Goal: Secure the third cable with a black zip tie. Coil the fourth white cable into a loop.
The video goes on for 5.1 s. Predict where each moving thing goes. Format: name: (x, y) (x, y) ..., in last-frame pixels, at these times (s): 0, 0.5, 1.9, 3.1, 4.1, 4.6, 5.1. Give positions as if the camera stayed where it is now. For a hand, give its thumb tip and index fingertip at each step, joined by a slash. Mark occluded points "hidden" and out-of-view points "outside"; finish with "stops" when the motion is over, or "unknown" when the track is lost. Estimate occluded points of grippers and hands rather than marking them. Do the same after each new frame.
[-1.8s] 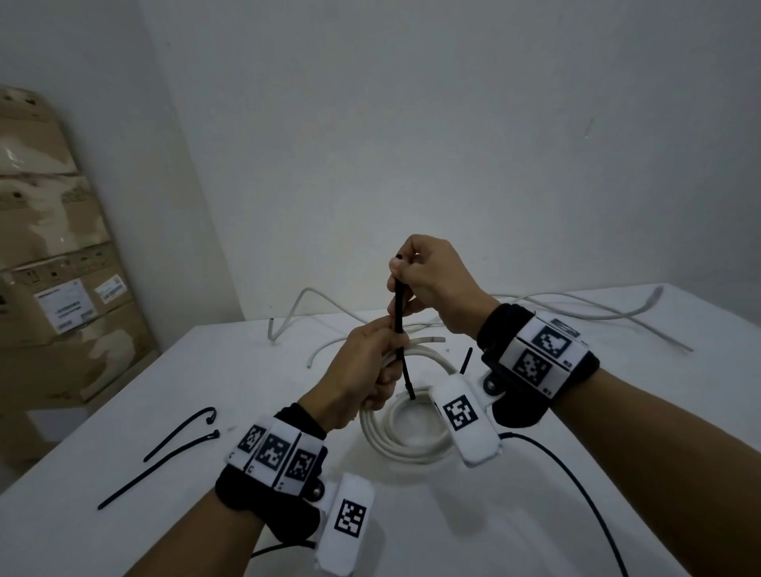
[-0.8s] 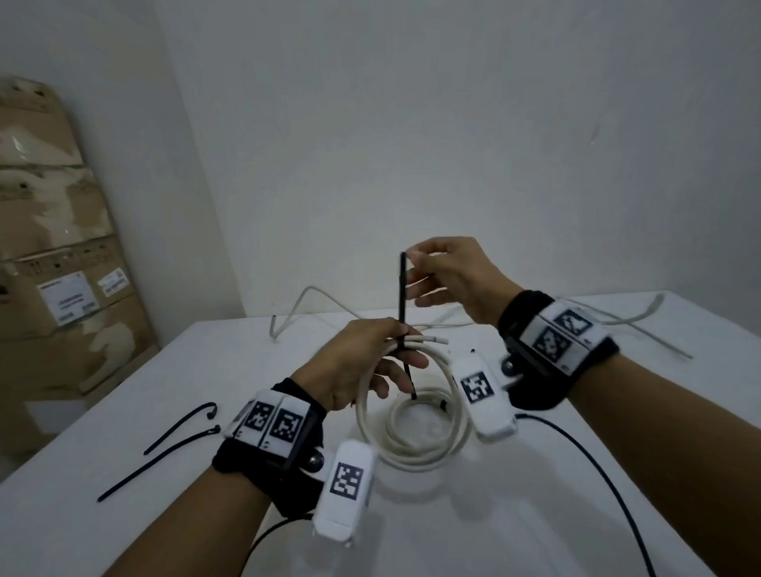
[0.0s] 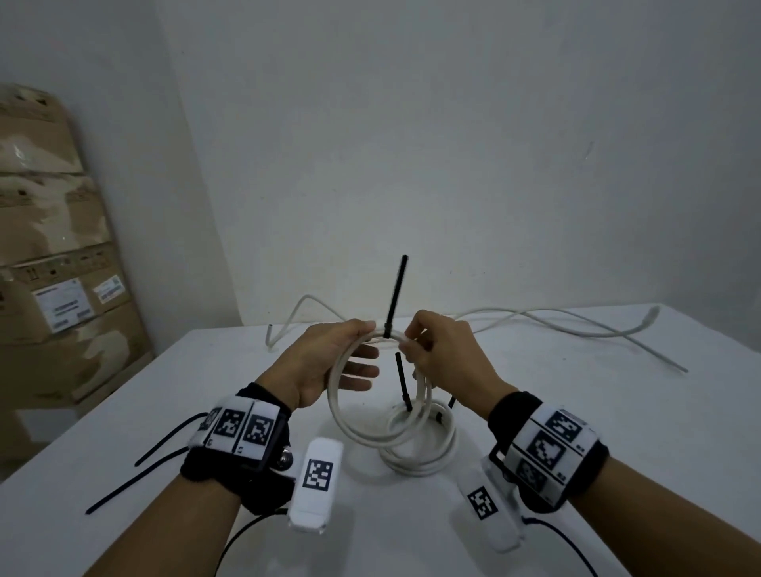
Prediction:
white coiled cable: (380, 390) (405, 409) (421, 428) stops
black zip tie: (396, 296) (420, 332) (431, 366) stops
white cable: (523, 314) (523, 314) (423, 321) (468, 136) (456, 123) (450, 174) (442, 178)
left hand: (374, 324)/(379, 342) (375, 379)/(370, 372) (390, 312)/(382, 316) (421, 152)/(391, 167) (377, 182)/(385, 189) (426, 220)/(435, 224) (439, 241)/(432, 269)
right hand: (402, 339)/(410, 344) (430, 370)/(435, 372) (459, 332)/(462, 326) (455, 96)/(457, 101) (506, 221)/(513, 235) (490, 169)/(481, 169) (462, 188)/(462, 201)

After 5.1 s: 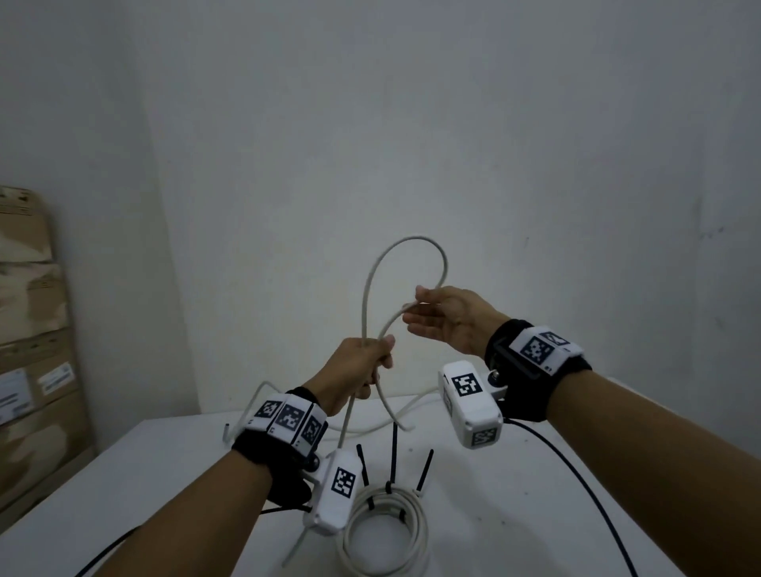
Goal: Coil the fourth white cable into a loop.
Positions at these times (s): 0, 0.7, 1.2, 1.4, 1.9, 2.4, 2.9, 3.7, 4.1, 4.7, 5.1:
white cable: (392, 280) (380, 377) (374, 355) (380, 342) (364, 372) (363, 337) (369, 343) (362, 331) (355, 340) (341, 287) (325, 293)
left hand: (393, 334)/(387, 361) (349, 332)/(348, 352) (375, 332)/(386, 353) (376, 331)/(382, 348) (369, 303)/(374, 323) (345, 292)/(359, 305) (322, 309)/(336, 310) (328, 297)/(340, 306) (366, 276)/(368, 298) (321, 237)/(330, 248) (292, 252)/(301, 259)
right hand: (411, 288)/(411, 299) (431, 380)/(444, 392) (390, 354)/(395, 346) (362, 363)/(368, 353) (382, 305)/(390, 317) (416, 293)/(409, 311) (405, 305)/(400, 310) (397, 301)/(388, 293) (373, 287)/(369, 287) (332, 338)/(335, 367) (357, 351)/(324, 338)

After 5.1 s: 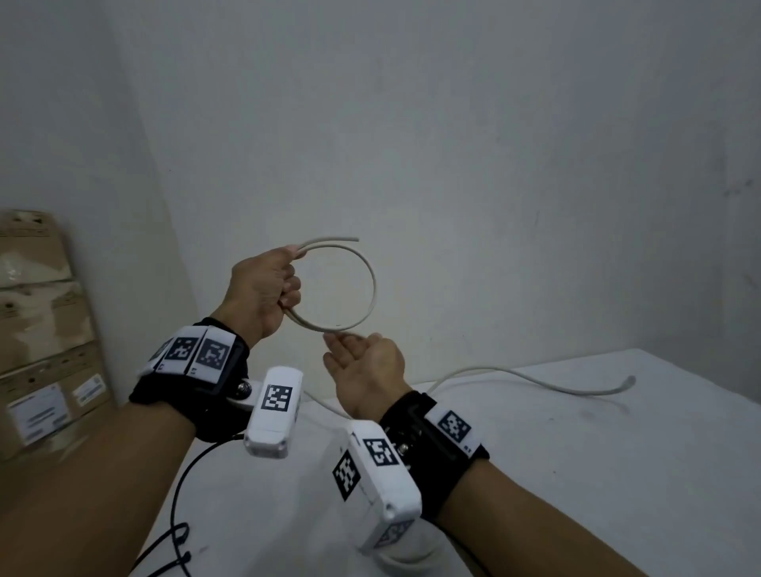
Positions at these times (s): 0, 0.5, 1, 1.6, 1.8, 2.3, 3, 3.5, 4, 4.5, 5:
white cable: (332, 287) (308, 320) (322, 351) (339, 365) (340, 362) (344, 376) (347, 393) (354, 408) (355, 398) (354, 387) (345, 388)
left hand: (295, 248)/(304, 255) (264, 280)/(270, 281) (275, 313)/(285, 315) (306, 321)/(319, 325) (308, 319)/(319, 323) (305, 324)/(306, 329) (311, 343)/(307, 351) (321, 359)/(335, 354) (323, 349)/(325, 353) (311, 341)/(320, 344) (293, 337)/(303, 341)
right hand: (368, 342)/(335, 332) (400, 330)/(386, 334) (382, 342)/(380, 319) (388, 343)/(365, 334) (388, 332)/(366, 340) (378, 353)/(370, 369) (382, 363)/(375, 375) (377, 340)/(377, 346) (398, 339)/(402, 348) (389, 340)/(390, 349) (388, 342)/(385, 353)

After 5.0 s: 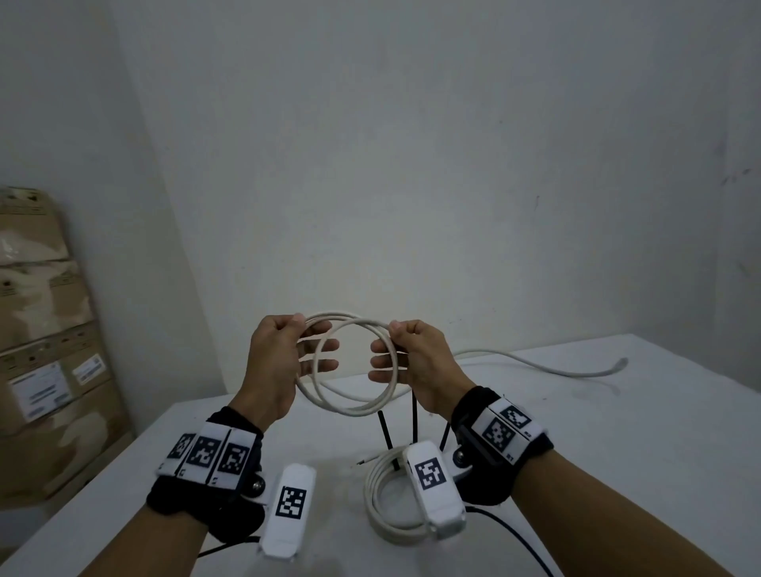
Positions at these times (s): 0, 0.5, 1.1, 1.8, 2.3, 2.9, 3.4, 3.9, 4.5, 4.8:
white cable: (347, 364) (370, 367) (359, 382) (358, 383) (365, 386) (379, 400) (374, 409) (365, 392) (337, 363) (322, 347)
left hand: (297, 314)/(306, 318) (319, 341)/(327, 345) (322, 338)/(321, 339) (321, 329)/(323, 340) (289, 337)/(301, 340) (302, 380)/(306, 375) (365, 351)/(375, 357) (335, 364)/(342, 359) (300, 348)/(306, 336) (280, 343)/(285, 331)
right hand: (390, 320)/(387, 331) (418, 313)/(416, 322) (381, 354)/(394, 349) (378, 354)/(380, 362) (388, 365)/(386, 367) (401, 375)/(409, 369) (377, 368)/(378, 364) (375, 336)/(361, 344) (383, 319)/(395, 327) (341, 414)/(355, 415)

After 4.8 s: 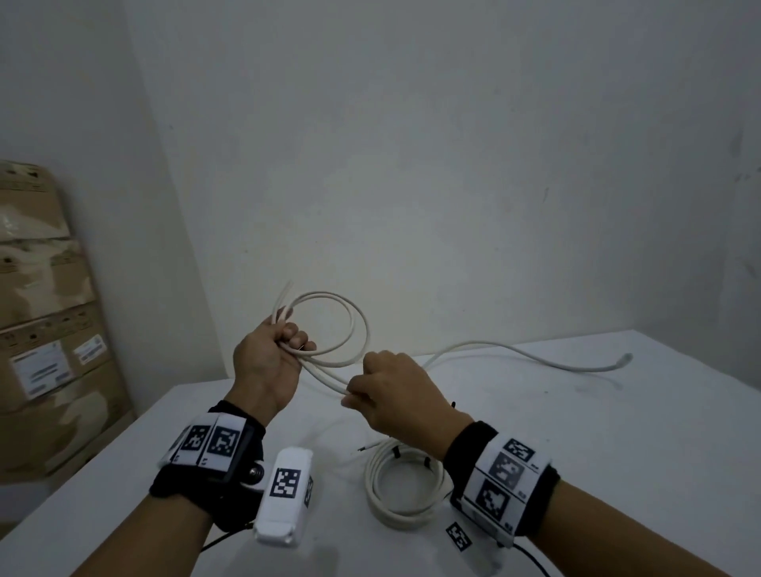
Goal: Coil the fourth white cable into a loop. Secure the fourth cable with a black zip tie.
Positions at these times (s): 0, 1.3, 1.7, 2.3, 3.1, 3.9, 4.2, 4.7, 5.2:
white cable: (326, 333) (317, 368) (329, 374) (335, 394) (346, 416) (285, 408) (235, 433) (115, 474) (72, 498)
left hand: (283, 328)/(288, 315) (273, 339)/(291, 329) (289, 346)/(312, 335) (305, 362)/(328, 354) (329, 371)/(340, 378) (268, 368)/(268, 392) (214, 390)/(216, 414) (107, 420)/(109, 445) (59, 444)/(73, 467)
right hand: (344, 400)/(357, 401) (378, 344)/(360, 332) (366, 334)/(354, 338) (357, 346)/(345, 350) (357, 367)/(342, 344) (306, 377)/(297, 389) (259, 404)/(248, 391) (196, 473)/(191, 477) (187, 510)/(192, 504)

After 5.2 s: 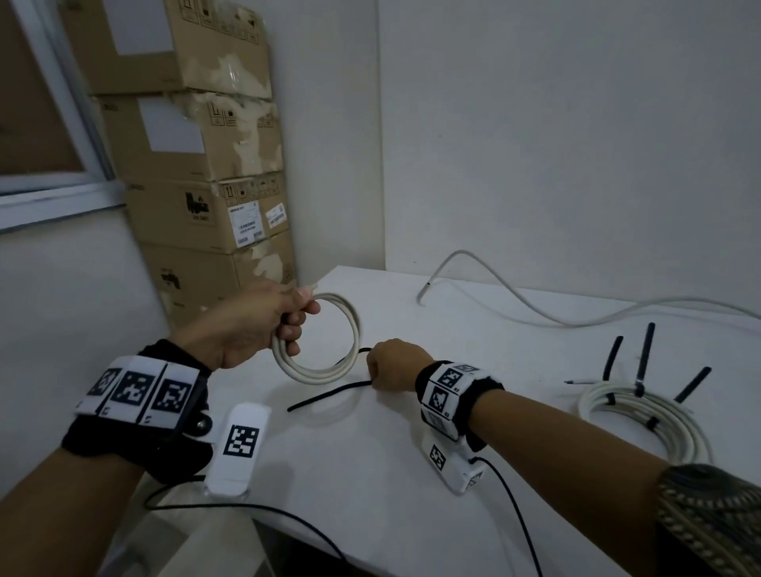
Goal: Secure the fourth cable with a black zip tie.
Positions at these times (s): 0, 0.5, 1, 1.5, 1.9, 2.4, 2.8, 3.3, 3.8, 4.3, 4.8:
white cable: (317, 339) (418, 326) (581, 316) (604, 337) (611, 356) (668, 399) (663, 398) (684, 386) (688, 392) (705, 413) (699, 433)
black zip tie: (331, 393) (532, 320) outside outside outside outside outside outside outside outside outside
left hand: (308, 288)/(319, 312) (410, 273)/(424, 297) (590, 257)/(593, 282) (636, 281)/(584, 245) (635, 287)/(647, 288) (680, 318)/(703, 338) (677, 325)/(699, 327) (703, 312)/(732, 318) (716, 318)/(750, 333) (730, 336)/(724, 339) (726, 352)/(741, 365)
right hand: (377, 378)/(378, 374) (514, 354)/(520, 363) (690, 406)/(706, 424) (654, 321)/(660, 326) (676, 324)/(673, 318) (719, 301)/(702, 294) (725, 332)/(745, 321) (747, 313)/outside (717, 325)/(735, 322) (715, 325)/(719, 333) (716, 320)/(737, 336)

